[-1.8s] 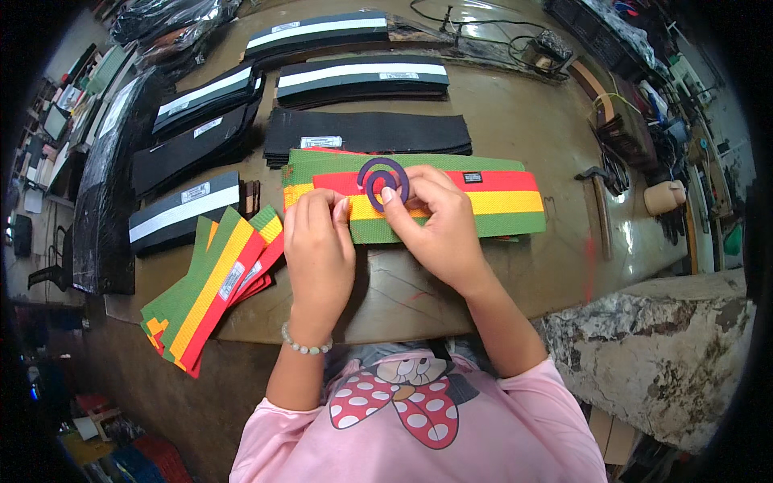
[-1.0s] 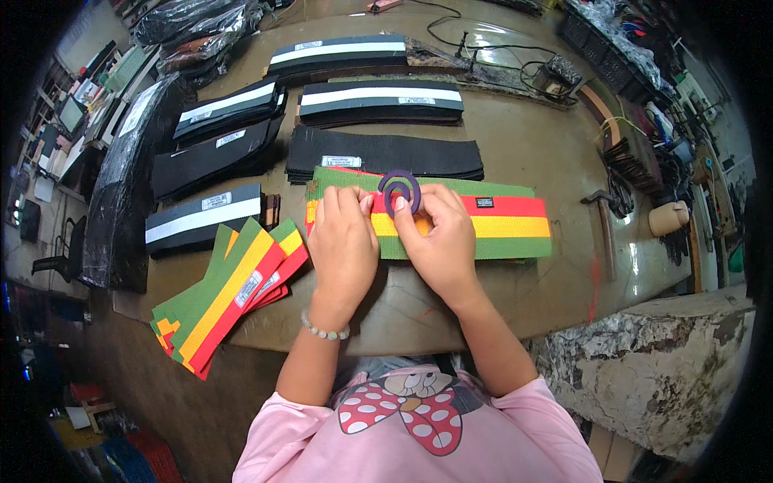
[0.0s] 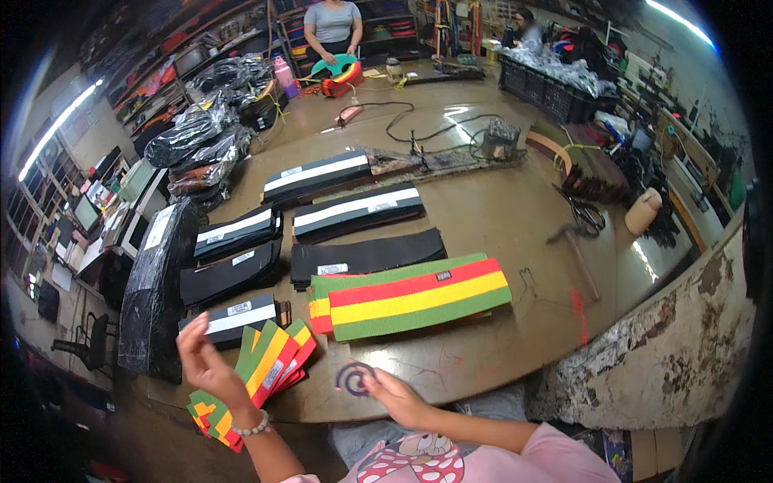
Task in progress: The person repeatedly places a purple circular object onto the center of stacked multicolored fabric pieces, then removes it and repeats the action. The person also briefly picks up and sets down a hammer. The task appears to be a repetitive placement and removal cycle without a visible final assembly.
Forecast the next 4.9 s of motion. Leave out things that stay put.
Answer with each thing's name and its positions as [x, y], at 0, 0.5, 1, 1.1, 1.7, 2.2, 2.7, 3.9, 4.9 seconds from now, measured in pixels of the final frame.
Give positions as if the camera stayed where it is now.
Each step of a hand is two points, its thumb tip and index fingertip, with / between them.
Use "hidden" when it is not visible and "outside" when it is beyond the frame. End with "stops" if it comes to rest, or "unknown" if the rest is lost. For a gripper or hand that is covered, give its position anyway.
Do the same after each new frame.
purple spiral incense coil: [356, 379] [499, 348] [450, 355] [523, 334] [572, 289] [592, 281] [616, 281] [578, 363] [552, 248]
red, yellow and green fabric strip: [419, 298] [419, 298] [419, 298] [425, 298] [415, 283] [255, 374] stops
left hand: [207, 338]/[208, 324] [246, 344]/[252, 337] [321, 309]/[331, 299] [346, 324]/[354, 308] [365, 317]/[383, 287] [231, 390]/[218, 374] [272, 402]/[243, 351] [588, 331]/[580, 281] [565, 381]/[578, 376]
right hand: [369, 379]/[360, 373] [492, 355]/[480, 336] [460, 354]/[454, 335] [532, 327]/[519, 317] [579, 289]/[567, 283] [598, 284]/[584, 276] [620, 287]/[608, 276] [585, 371]/[573, 358] [564, 253]/[555, 265]

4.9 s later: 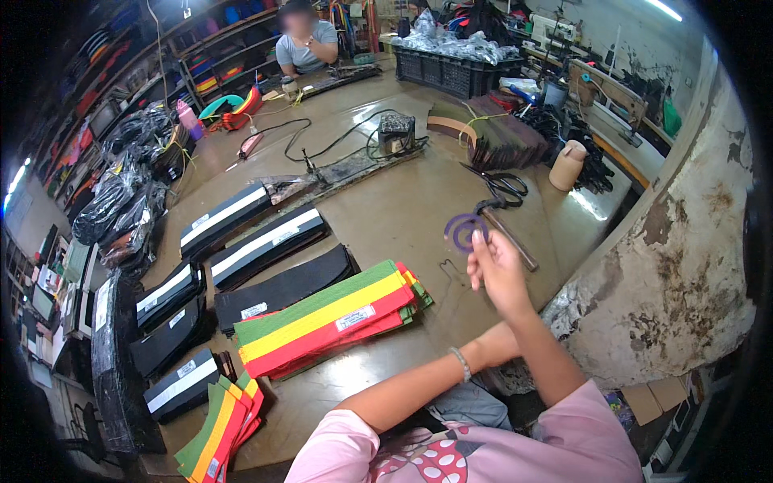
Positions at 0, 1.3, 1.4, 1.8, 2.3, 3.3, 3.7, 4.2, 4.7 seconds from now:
purple spiral incense coil: [466, 233] [466, 185] [428, 226] [407, 275] [391, 303] [390, 313] [395, 305] [358, 321] [361, 314]
left hand: [527, 355]/[540, 346] [325, 374]/[328, 366] [334, 361]/[335, 350] [387, 325]/[388, 312] [362, 323]/[357, 319] [361, 334]/[356, 330] [338, 349]/[331, 345] [330, 333]/[323, 330] [322, 333]/[316, 330]
right hand: [480, 236]/[475, 249] [461, 203]/[465, 212] [433, 238]/[433, 243] [412, 282]/[406, 286] [398, 312]/[403, 311] [398, 321]/[401, 316] [399, 311]/[402, 309] [362, 328]/[366, 323] [367, 322]/[371, 325]

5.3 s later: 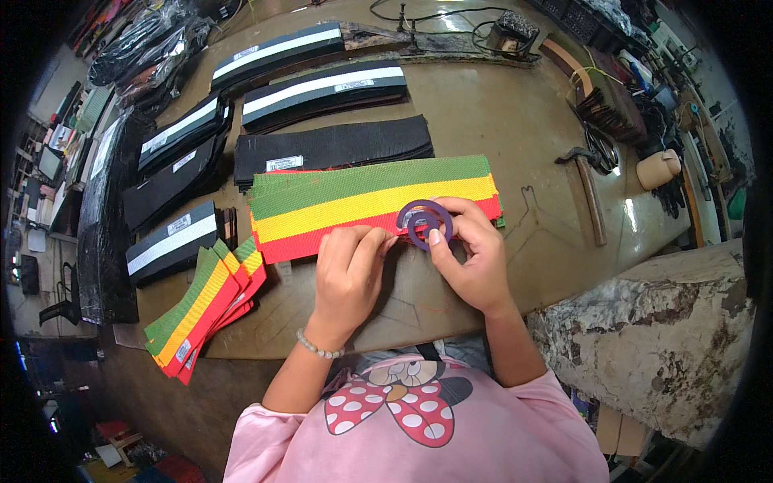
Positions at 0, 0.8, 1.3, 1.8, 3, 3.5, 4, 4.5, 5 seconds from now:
purple spiral incense coil: [424, 225] [585, 144] [370, 204] [364, 226] [342, 230] [633, 160] [589, 138] [581, 141] [499, 180]
left hand: [386, 243]/[384, 236] [310, 219]/[306, 217] [340, 245]/[335, 230] [335, 246]/[328, 239] [319, 249]/[309, 241] [344, 243]/[339, 219] [326, 230]/[330, 217] [321, 199]/[320, 187] [440, 198]/[430, 191]
right hand: [431, 234]/[433, 229] [583, 147]/[588, 157] [378, 216]/[377, 212] [375, 237]/[375, 228] [353, 244]/[359, 236] [622, 160]/[616, 157] [581, 145]/[586, 152] [582, 145]/[587, 150] [499, 192]/[491, 174]

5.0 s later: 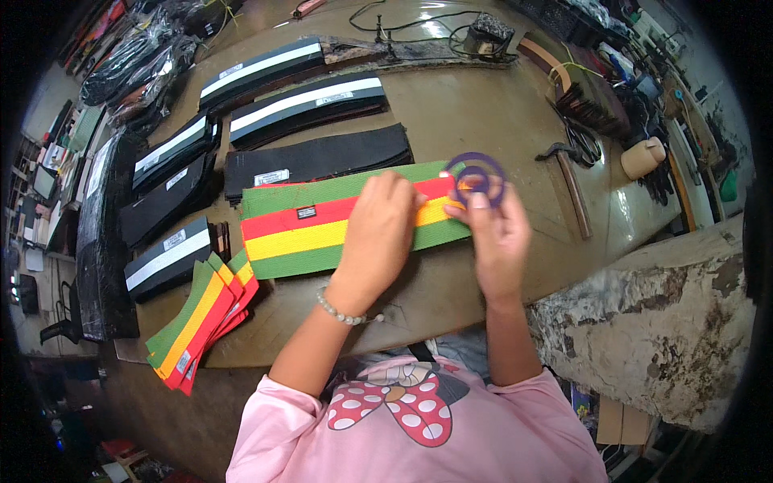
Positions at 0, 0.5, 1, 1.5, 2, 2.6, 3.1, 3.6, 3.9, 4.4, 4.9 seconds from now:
purple spiral incense coil: [475, 181] [446, 196] [454, 184] [395, 182] [401, 196] [398, 190] [385, 194] [373, 177] [341, 193] [335, 193] [318, 202]
left hand: [420, 202]/[410, 196] [413, 214]/[398, 207] [390, 215]/[381, 211] [316, 228]/[308, 211] [332, 215]/[324, 212] [309, 203]/[311, 196] [319, 210]/[318, 199] [297, 217]/[294, 205] [312, 206]/[306, 207] [283, 207]/[280, 208] [284, 214]/[279, 213]
right hand: [475, 192]/[466, 176] [446, 207]/[451, 197] [453, 195]/[451, 196] [397, 198]/[396, 195] [399, 209]/[401, 205] [398, 202]/[400, 202] [389, 208]/[393, 206] [373, 194]/[372, 196] [344, 203]/[352, 204] [339, 207]/[347, 208] [322, 215]/[335, 216]

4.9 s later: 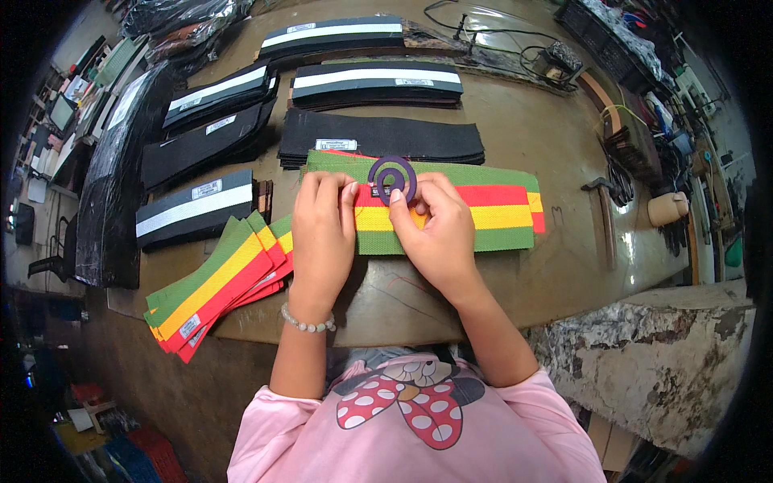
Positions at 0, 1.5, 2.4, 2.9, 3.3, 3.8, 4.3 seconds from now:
purple spiral incense coil: [391, 181] [598, 209] [610, 236] [617, 212] [386, 205] [395, 196] [375, 204]
red, yellow and green fabric strip: [414, 219] [428, 217] [228, 245] [221, 272] stops
left hand: [351, 185]/[344, 183] [506, 316]/[539, 299] [150, 273]/[151, 257] [353, 230]/[341, 191] [348, 238]/[344, 228] [339, 217]/[333, 211] [330, 210]/[327, 207]
right hand: [395, 196]/[405, 200] [594, 230]/[579, 215] [606, 247]/[599, 239] [618, 219]/[612, 223] [390, 220]/[393, 214] [397, 216]/[401, 220] [381, 223]/[388, 221]

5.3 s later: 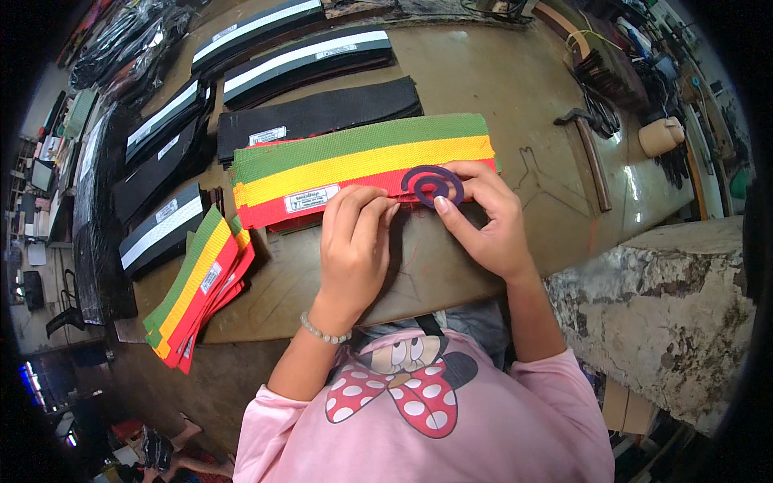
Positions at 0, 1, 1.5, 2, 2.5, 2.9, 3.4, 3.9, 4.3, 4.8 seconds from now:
purple spiral incense coil: [432, 187] [477, 159] [459, 177] [448, 188] [539, 159] [575, 128] [418, 119] [408, 126] [414, 121] [433, 113]
red, yellow and green fabric strip: [366, 168] [366, 168] [366, 168] [366, 168] [367, 164] [359, 175] [352, 185] [353, 185] [352, 186] [346, 189]
left hand: [389, 212]/[388, 202] [419, 202]/[421, 179] [413, 211]/[410, 201] [416, 222]/[414, 215] [342, 194]/[349, 175] [324, 156]/[320, 149] [387, 129]/[374, 132] [372, 133]/[361, 135] [364, 125]/[356, 129] [402, 258]/[407, 236]
right hand: [440, 203]/[442, 192] [480, 175]/[473, 164] [464, 191]/[464, 184] [457, 201]/[460, 188] [538, 174]/[531, 165] [557, 148]/[550, 132] [420, 129]/[427, 139] [410, 140]/[417, 145] [413, 136]/[419, 141] [433, 123]/[436, 130]

